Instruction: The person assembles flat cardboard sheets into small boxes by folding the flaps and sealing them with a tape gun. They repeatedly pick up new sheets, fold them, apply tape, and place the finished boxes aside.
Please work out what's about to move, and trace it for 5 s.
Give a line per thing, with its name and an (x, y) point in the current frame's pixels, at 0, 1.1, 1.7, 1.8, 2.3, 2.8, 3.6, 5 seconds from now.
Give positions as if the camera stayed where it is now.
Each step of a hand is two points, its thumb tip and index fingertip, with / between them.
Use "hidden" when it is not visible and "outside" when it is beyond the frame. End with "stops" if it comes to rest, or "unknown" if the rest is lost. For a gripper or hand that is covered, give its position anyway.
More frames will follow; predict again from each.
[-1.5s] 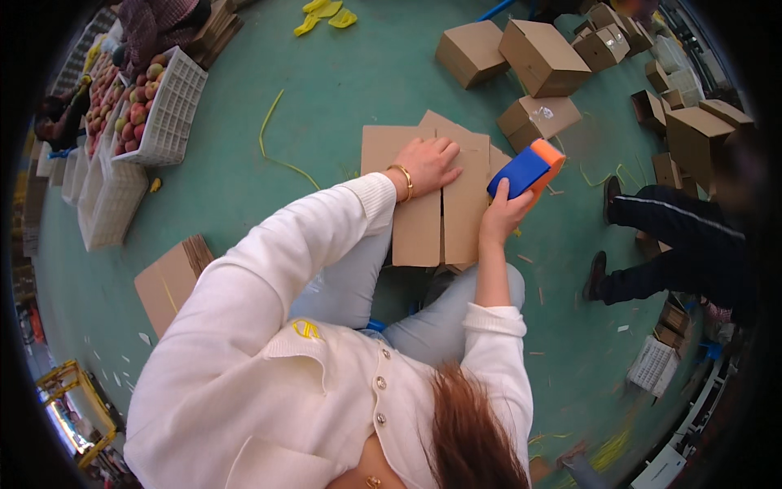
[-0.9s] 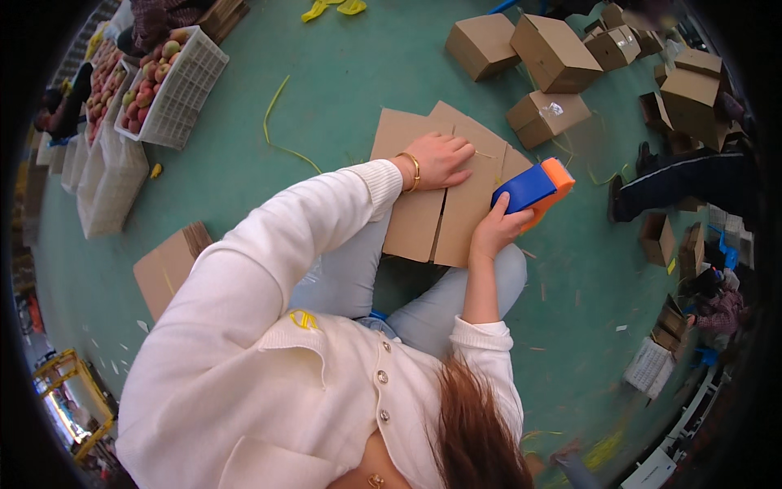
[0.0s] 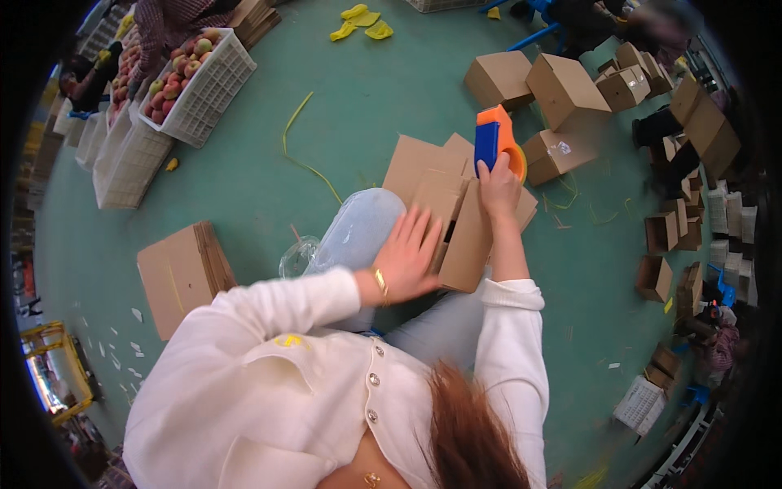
blue and orange tape gun: (496, 142) (515, 149) (513, 148) (512, 148) (535, 166) (463, 264) (465, 251) (456, 249)
small brown cardboard box: (455, 232) (446, 237) (444, 237) (442, 237) (455, 237) (455, 228) (461, 220) (441, 240)
left hand: (438, 262)/(439, 213) (419, 287)/(444, 231) (427, 262)/(452, 230) (427, 261)/(452, 235) (433, 268)/(448, 237) (420, 237)/(440, 227) (490, 211)/(479, 211) (467, 189)/(462, 188)
right hand: (478, 163)/(495, 164) (492, 162)/(509, 170) (492, 164)/(507, 169) (491, 164)/(507, 168) (515, 196)/(533, 189) (450, 288)/(463, 276) (436, 252)/(455, 240) (450, 266)/(450, 268)

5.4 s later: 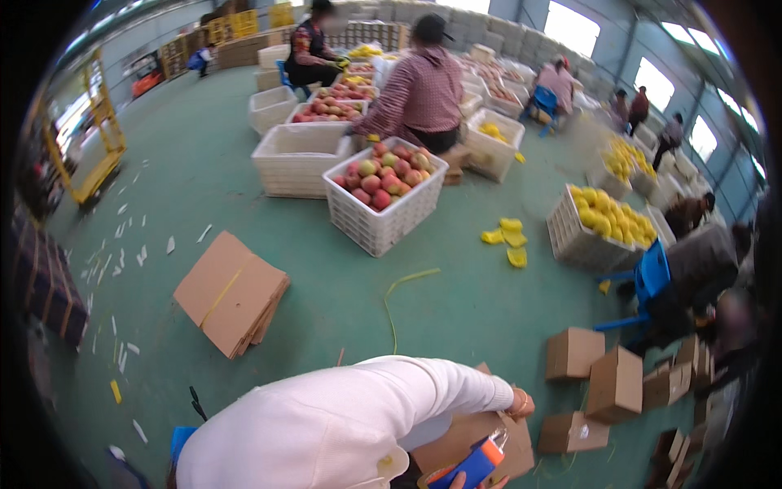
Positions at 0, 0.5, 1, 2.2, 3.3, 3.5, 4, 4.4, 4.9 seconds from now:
blue and orange tape gun: (470, 466) (478, 463) (451, 472) (397, 488) (473, 474) (487, 476) (487, 479) outside outside
small brown cardboard box: (470, 446) (469, 452) (466, 445) (476, 463) outside stops
small brown cardboard box: (493, 402) (493, 402) (493, 402) (493, 402) (471, 437) (496, 446) outside outside outside
left hand: (518, 430)/(513, 423) (520, 454)/(507, 437) (515, 454)/(500, 438) (524, 445)/(503, 425) (427, 409)/(423, 402) (473, 422)/(478, 408) (477, 458)/(490, 448) (489, 475)/(500, 453) (502, 459)/(506, 439)
right hand: (457, 466)/(477, 467) (452, 465)/(492, 454) (421, 476)/(459, 469) (400, 476)/(419, 471) (456, 474)/(479, 469) (478, 469)/(495, 467) (475, 469)/(483, 466) (438, 482)/(456, 480) outside

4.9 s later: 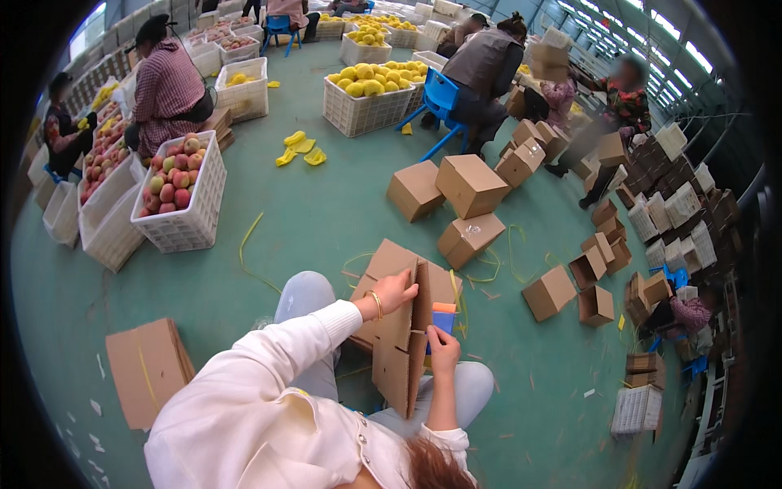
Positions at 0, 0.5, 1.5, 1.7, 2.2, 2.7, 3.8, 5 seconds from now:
blue and orange tape gun: (441, 323) (480, 317) (464, 300) (467, 297) (460, 292) (459, 222) (447, 258) (455, 293)
small brown cardboard box: (401, 336) (401, 312) (393, 310) (400, 303) (401, 303) (403, 308) (392, 314) (397, 306)
left hand: (418, 285)/(408, 272) (375, 281)/(399, 269) (358, 262)/(363, 237) (378, 256)/(379, 231) (430, 307)/(444, 290) (415, 319)/(427, 308) (393, 359)/(412, 336) (405, 283)/(403, 253)
right hand: (426, 327)/(429, 325) (453, 327)/(458, 330) (437, 304)/(445, 308) (442, 298)/(445, 302) (430, 302)/(439, 294) (454, 239)/(453, 230) (434, 278)/(431, 270) (428, 304)/(428, 292)

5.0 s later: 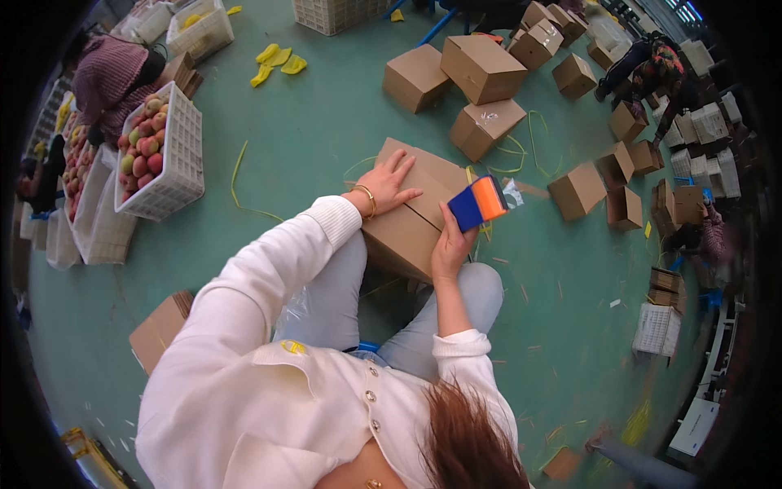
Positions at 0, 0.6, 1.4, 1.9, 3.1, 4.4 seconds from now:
blue and orange tape gun: (478, 204) (471, 182) (488, 227) (491, 223) (471, 247) (440, 258)
small brown cardboard box: (409, 222) (417, 220) (419, 223) (426, 230) (421, 235) (423, 223)
left hand: (416, 195)/(409, 157) (416, 201)/(419, 166) (417, 172)/(406, 159) (445, 198)/(447, 182) (446, 211)/(444, 183) (453, 211)/(448, 221)
right hand: (446, 219)/(444, 204) (459, 206)/(453, 197) (443, 229)/(462, 230) (450, 230)/(470, 223) (471, 264)/(477, 252) (425, 278)/(440, 267)

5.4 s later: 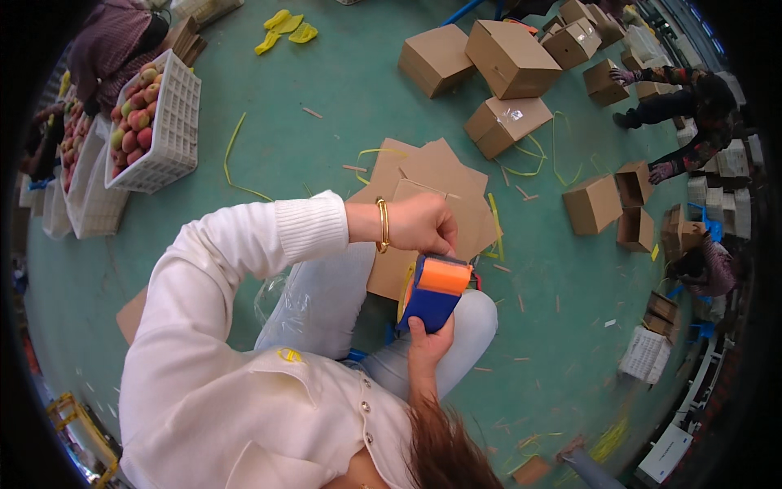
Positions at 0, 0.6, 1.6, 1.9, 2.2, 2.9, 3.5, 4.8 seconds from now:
blue and orange tape gun: (433, 291) (430, 283) (426, 278) (426, 278) (422, 274) (397, 344) (396, 318) (471, 250)
small brown cardboard box: (418, 244) (418, 244) (418, 244) (422, 241) (420, 244) (429, 246) (439, 257) (558, 161)
small brown cardboard box: (393, 165) (393, 165) (393, 165) (393, 165) (393, 165) (393, 165) (393, 165) (438, 218)
left hand: (448, 254)/(447, 250) (461, 141)/(451, 145) (446, 177)/(436, 180) (427, 181)/(420, 177) (465, 200)/(443, 195) (475, 192)/(445, 187) (475, 213)/(448, 205) (379, 220)/(375, 197)
right hand: (411, 311)/(431, 296) (418, 302)/(429, 298) (419, 290)/(426, 292) (416, 291)/(423, 294) (415, 285)/(423, 289) (384, 359)/(392, 357) (405, 273)/(403, 287) (459, 246)/(467, 263)

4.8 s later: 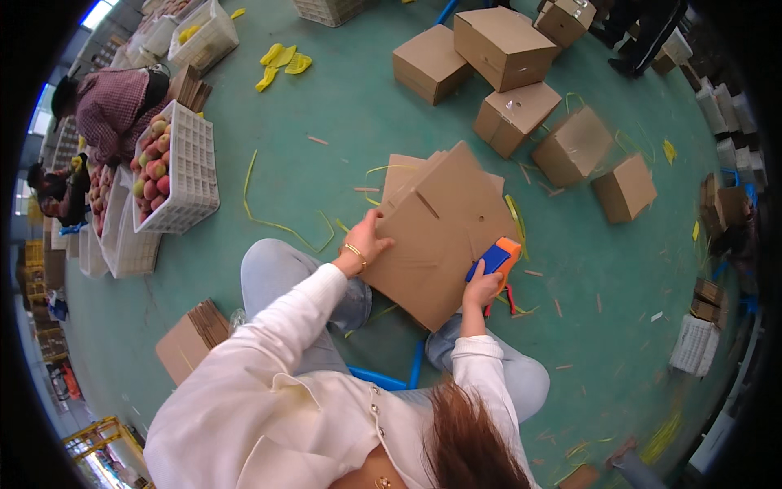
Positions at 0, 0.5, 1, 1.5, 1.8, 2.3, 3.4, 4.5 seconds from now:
blue and orange tape gun: (495, 260) (474, 241) (478, 248) (558, 282) (560, 253) (541, 226) (541, 213) (513, 213)
small brown cardboard box: (437, 235) (437, 258) (415, 269) (431, 257) (445, 262) (427, 282) (433, 267) (427, 259)
left hand: (388, 241)/(382, 218) (421, 313)/(423, 261) (456, 224)/(433, 172) (378, 216)/(416, 199) (392, 228)/(427, 183) (435, 227)/(468, 192) (434, 281)/(460, 252) (460, 243)/(456, 196)
right hand: (481, 258)/(492, 274) (450, 249)/(473, 251) (451, 262)/(474, 254) (522, 282)/(550, 300) (529, 262)/(559, 274) (507, 236)/(535, 244) (510, 226)/(536, 236) (478, 218)/(503, 235)

